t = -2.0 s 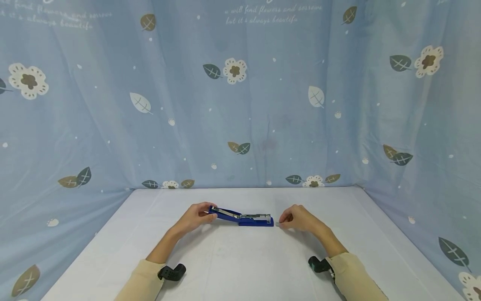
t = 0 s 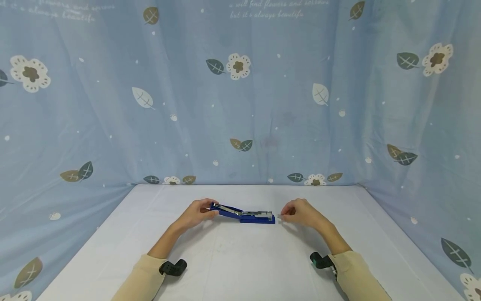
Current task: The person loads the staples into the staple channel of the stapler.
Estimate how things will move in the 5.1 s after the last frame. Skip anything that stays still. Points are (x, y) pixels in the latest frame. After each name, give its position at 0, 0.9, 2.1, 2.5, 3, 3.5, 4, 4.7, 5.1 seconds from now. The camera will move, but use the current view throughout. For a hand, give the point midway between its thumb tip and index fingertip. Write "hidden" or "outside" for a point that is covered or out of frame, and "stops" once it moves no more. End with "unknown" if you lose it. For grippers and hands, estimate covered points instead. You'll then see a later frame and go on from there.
silver strip of staples: (280, 217) (278, 213) (271, 210) (268, 209) (266, 210) (262, 211) (260, 212) stops
right hand: (281, 219) (278, 216) (270, 214) (268, 213) (265, 214) (262, 214) (259, 215) stops

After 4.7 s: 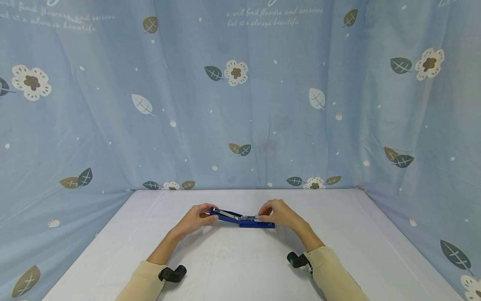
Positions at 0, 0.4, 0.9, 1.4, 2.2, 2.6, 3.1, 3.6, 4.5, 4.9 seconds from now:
left hand: (214, 215) (215, 215) (215, 215) (215, 215) (215, 215) (215, 215) (215, 215) (215, 213) (226, 204) (228, 203)
right hand: (257, 219) (257, 219) (258, 220) (260, 219) (262, 222) (266, 222) stops

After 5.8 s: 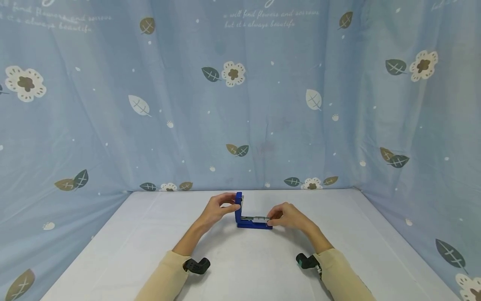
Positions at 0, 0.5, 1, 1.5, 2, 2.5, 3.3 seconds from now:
left hand: (237, 203) (242, 203) (254, 208) (260, 213) (260, 216) (252, 218) (252, 218)

